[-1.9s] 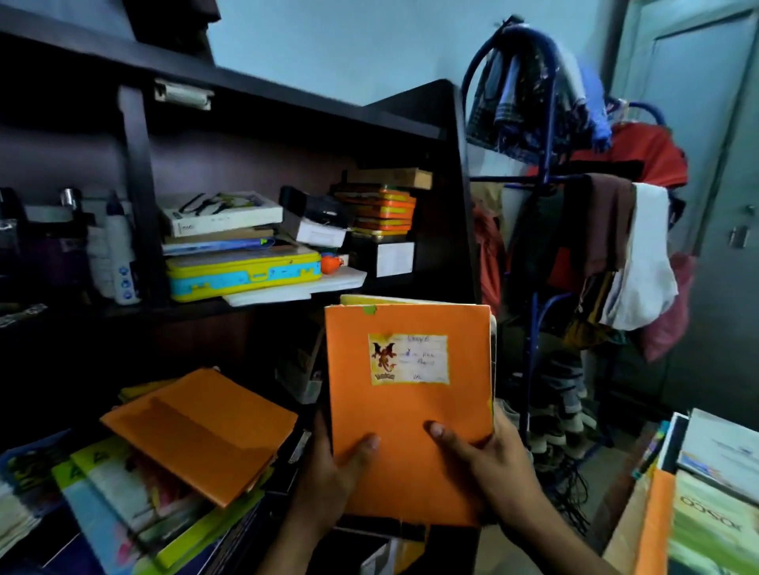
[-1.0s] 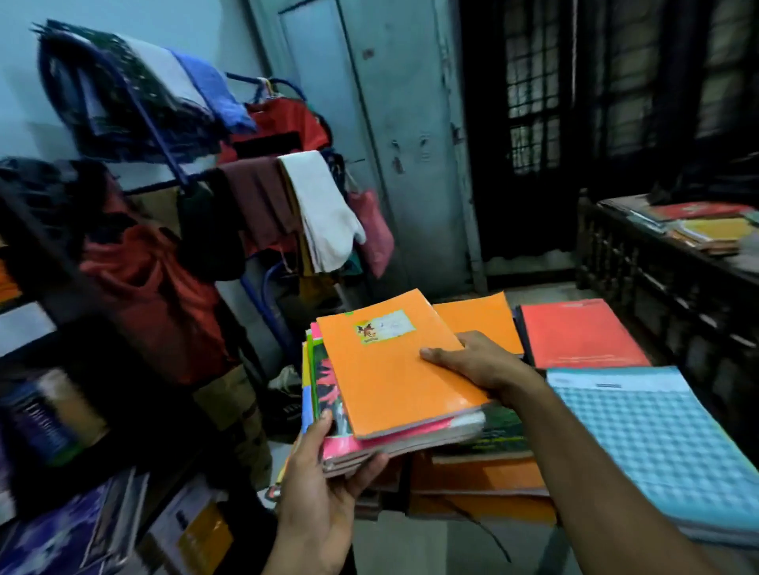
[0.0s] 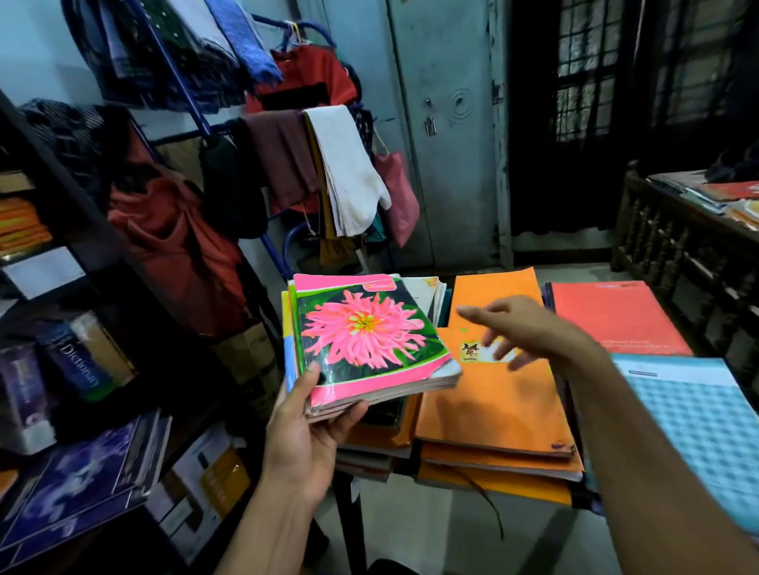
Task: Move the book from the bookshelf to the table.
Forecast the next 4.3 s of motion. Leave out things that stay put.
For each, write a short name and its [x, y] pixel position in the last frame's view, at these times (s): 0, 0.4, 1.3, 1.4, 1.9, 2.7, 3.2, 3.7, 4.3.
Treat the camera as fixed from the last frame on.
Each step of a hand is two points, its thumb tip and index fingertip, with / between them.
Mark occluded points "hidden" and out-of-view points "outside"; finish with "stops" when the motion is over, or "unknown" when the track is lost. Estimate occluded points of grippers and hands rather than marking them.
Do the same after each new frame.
pink flower notebook: [365, 334] [428, 331] [617, 320] [617, 320] [617, 320] [617, 320] [617, 320] hidden hidden
green butterfly notebook: hidden [354, 335] [494, 305] [488, 302] [503, 282] [500, 302] stops
red-orange notebook with yellow flowers: hidden hidden [447, 296] [443, 296] [424, 304] [392, 279] [396, 290] [400, 301] [400, 301]
white notebook with blue and yellow border: [289, 338] [331, 334] [424, 293] [414, 298] [362, 295] [309, 283] [383, 273] [598, 305] [601, 312]
left hand: [322, 366]/[330, 351] [362, 353]/[371, 343] [454, 307]/[465, 306] [446, 311]/[454, 302] [390, 313]/[389, 305] [299, 282]/[300, 274] [350, 287]/[355, 278] [423, 339]/[406, 328] [428, 327]/[406, 314]
right hand: [456, 307]/[474, 329] [450, 333]/[456, 325] [513, 309]/[546, 317] [514, 308]/[527, 312] [528, 283]/[542, 275] [416, 292]/[420, 290] [414, 270]/[407, 281] [644, 313]/[646, 311] [659, 322]/[666, 305]

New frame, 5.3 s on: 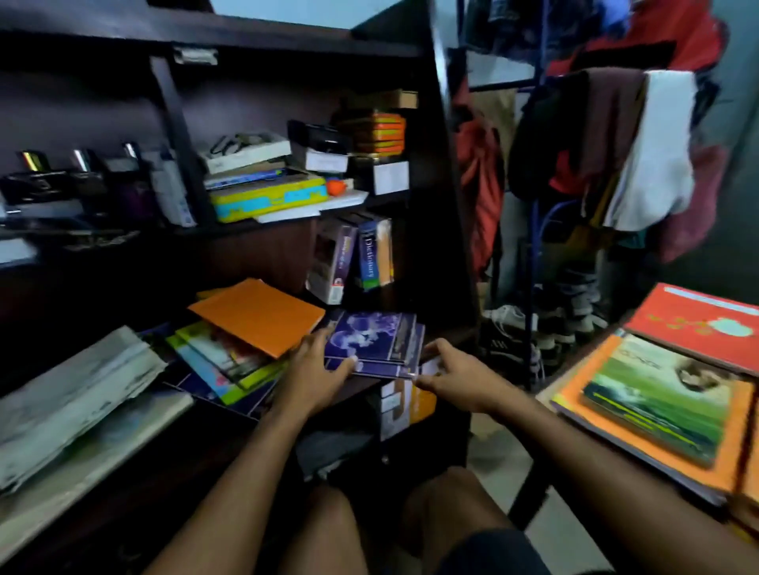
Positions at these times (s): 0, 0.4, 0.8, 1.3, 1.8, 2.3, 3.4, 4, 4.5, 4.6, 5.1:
bunch of purple notebooks: [374, 340] [365, 341] [449, 365] [625, 379] [636, 384] stops
bunch of plain orange notebooks: [257, 314] [257, 314] [257, 314] [257, 314] [257, 314] [257, 314] [259, 355] [272, 319] [274, 329] [272, 325] [291, 318]
bunch of notebooks with waterfall cover: hidden hidden hidden hidden hidden hidden hidden [322, 243] [298, 272] [287, 280] [256, 281]
lime green parrot notebook: [225, 356] [225, 356] [225, 356] [225, 356] [225, 356] [225, 356] [222, 404] [221, 342] [221, 292] [217, 299] [225, 292]
left hand: [355, 358]/[333, 328] [348, 381]/[343, 350] [400, 379]/[412, 354] [681, 457]/[734, 434] [428, 368]/[426, 352] [221, 384]/[196, 370] [191, 365]/[170, 386] [259, 335]/[213, 289] [259, 335]/[236, 306] [252, 336]/[240, 315] [256, 337]/[230, 301]
right hand: [414, 381]/[425, 357] [392, 374]/[391, 345] [506, 372]/[497, 351] [698, 410]/[693, 372] [513, 418]/[498, 383] [237, 346]/[272, 312] [244, 338]/[288, 330] [275, 328]/[319, 277] [282, 328]/[326, 278] [284, 324]/[317, 280] [307, 313]/[313, 300]

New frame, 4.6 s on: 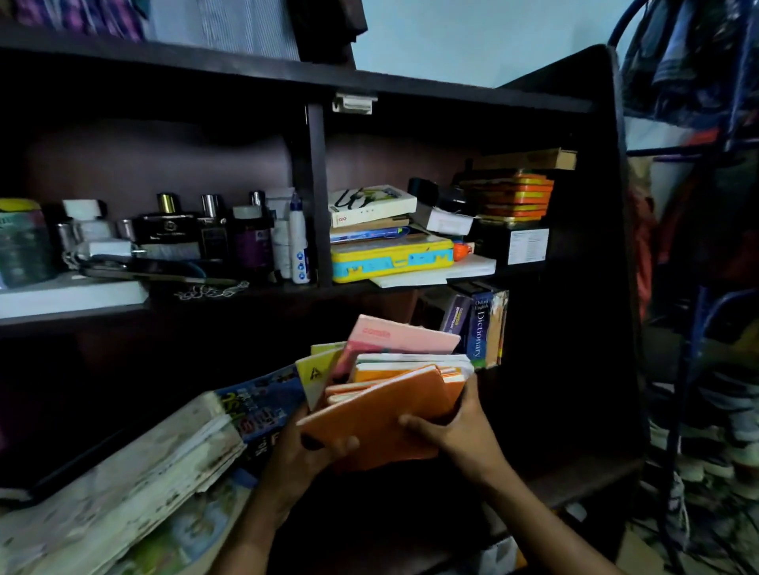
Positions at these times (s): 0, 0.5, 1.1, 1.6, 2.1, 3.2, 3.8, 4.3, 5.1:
bunch of plain orange notebooks: [379, 417] [404, 411] [563, 510] hidden hidden hidden hidden hidden hidden
bunch of notebooks with waterfall cover: [409, 363] [368, 357] [605, 497] hidden outside hidden hidden hidden hidden
lime green parrot notebook: [318, 370] [326, 361] [440, 425] outside outside outside hidden hidden outside
left hand: [365, 440]/[342, 395] [369, 441]/[335, 378] [484, 465]/[473, 439] outside outside outside unknown
right hand: [401, 424]/[441, 366] [424, 407]/[428, 388] [580, 474]/[579, 479] outside unknown

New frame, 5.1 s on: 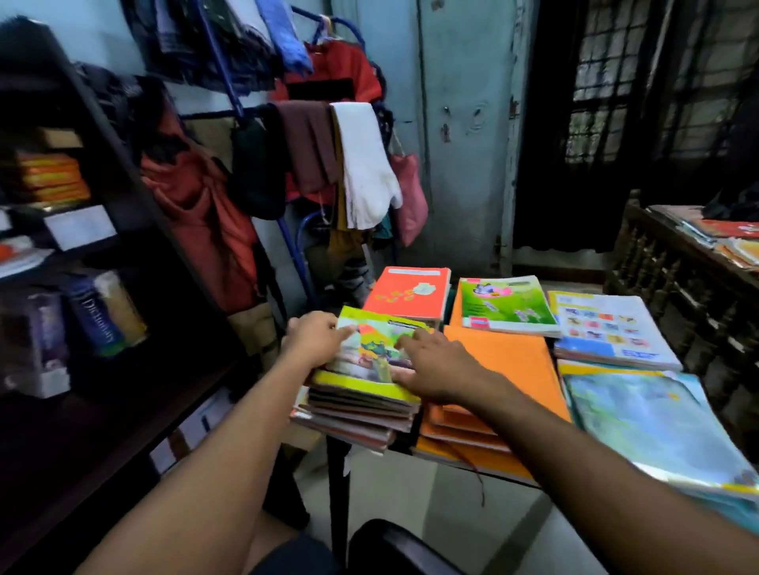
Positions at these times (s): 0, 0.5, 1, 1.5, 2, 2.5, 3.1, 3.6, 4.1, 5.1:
blue Oxford English dictionary: [93, 317] [93, 317] [90, 317] [77, 316] [70, 346] [53, 385] [10, 403] outside [173, 410] [405, 263]
thick purple and white book: [36, 344] [36, 344] [32, 347] [29, 346] [12, 364] outside outside outside [196, 507] [401, 288]
Hindi English Malayalam dictionary: [121, 307] [121, 307] [118, 304] [113, 300] [121, 330] [121, 368] [135, 374] [114, 373] [91, 380] [91, 380]
left hand: [356, 324]/[336, 345] [77, 384]/[57, 376] [58, 381]/[16, 380] [67, 384]/[6, 359] [77, 386]/[4, 380] [88, 408]/outside [79, 418]/outside outside [120, 390]/[131, 377] [388, 338]/[378, 335]
right hand: [393, 371]/[401, 345] [136, 393]/[155, 359] [85, 347]/[127, 313] [66, 351]/[113, 322] [52, 394]/[99, 349] [86, 448]/[143, 369] [141, 408]/[164, 370] [94, 438]/[108, 429] [181, 418]/[168, 441] [409, 260]/[419, 269]

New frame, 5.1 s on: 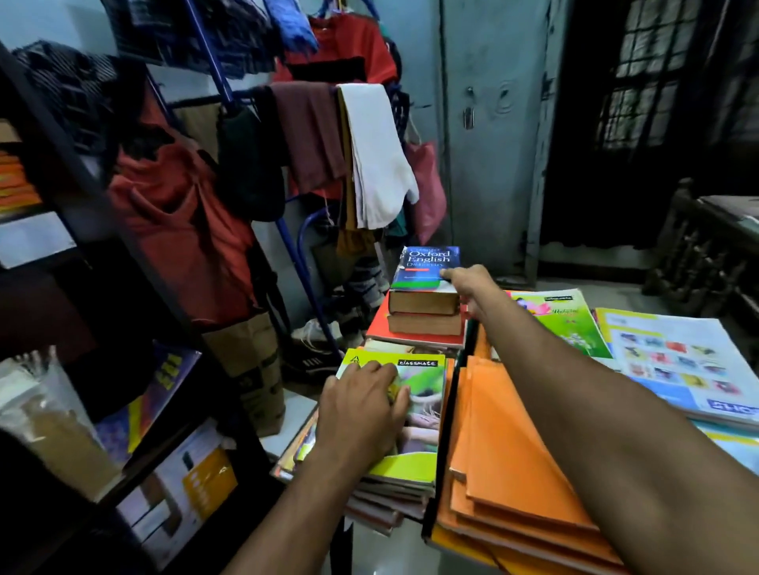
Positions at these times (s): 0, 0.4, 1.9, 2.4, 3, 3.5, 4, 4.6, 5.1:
blue Oxford English dictionary: [427, 276] [441, 281] hidden hidden [546, 314] stops
Hindi English Malayalam dictionary: [59, 429] [59, 429] [76, 417] outside [384, 380] [725, 352] [686, 371] stops
left hand: [405, 383]/[392, 374] [407, 382]/[394, 372] [90, 466]/[32, 443] [34, 473]/[21, 461] [356, 394]/[373, 389] [562, 487]/[527, 445] [542, 459]/[520, 412] outside unknown
right hand: [432, 274]/[443, 285] [462, 278]/[461, 285] [112, 407]/[105, 403] [14, 496]/[10, 460] [411, 384]/[390, 378] [715, 341]/[720, 350] [643, 307]/[663, 304] outside outside

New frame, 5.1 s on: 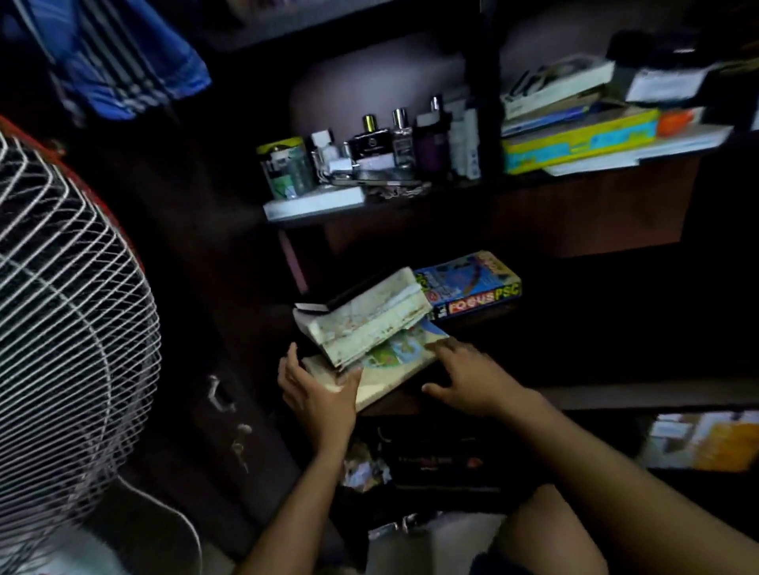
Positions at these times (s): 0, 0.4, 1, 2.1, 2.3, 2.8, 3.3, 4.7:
black diary: [326, 302] [346, 291] [443, 321] outside hidden hidden hidden hidden
worn thick white book: [370, 317] [375, 318] [453, 357] outside outside hidden hidden hidden
plain white book cover: hidden hidden hidden [456, 349] [456, 349] [456, 349] [456, 349] outside
cream mathematics textbook: [385, 362] [382, 368] [472, 412] [644, 508] [644, 508] [644, 508] [644, 508] hidden
left hand: [365, 368]/[302, 344] [352, 328]/[321, 297] [435, 390]/[403, 346] outside/[752, 337] outside unknown
right hand: [421, 384]/[428, 340] [394, 378]/[399, 340] [498, 433]/[495, 380] outside unknown

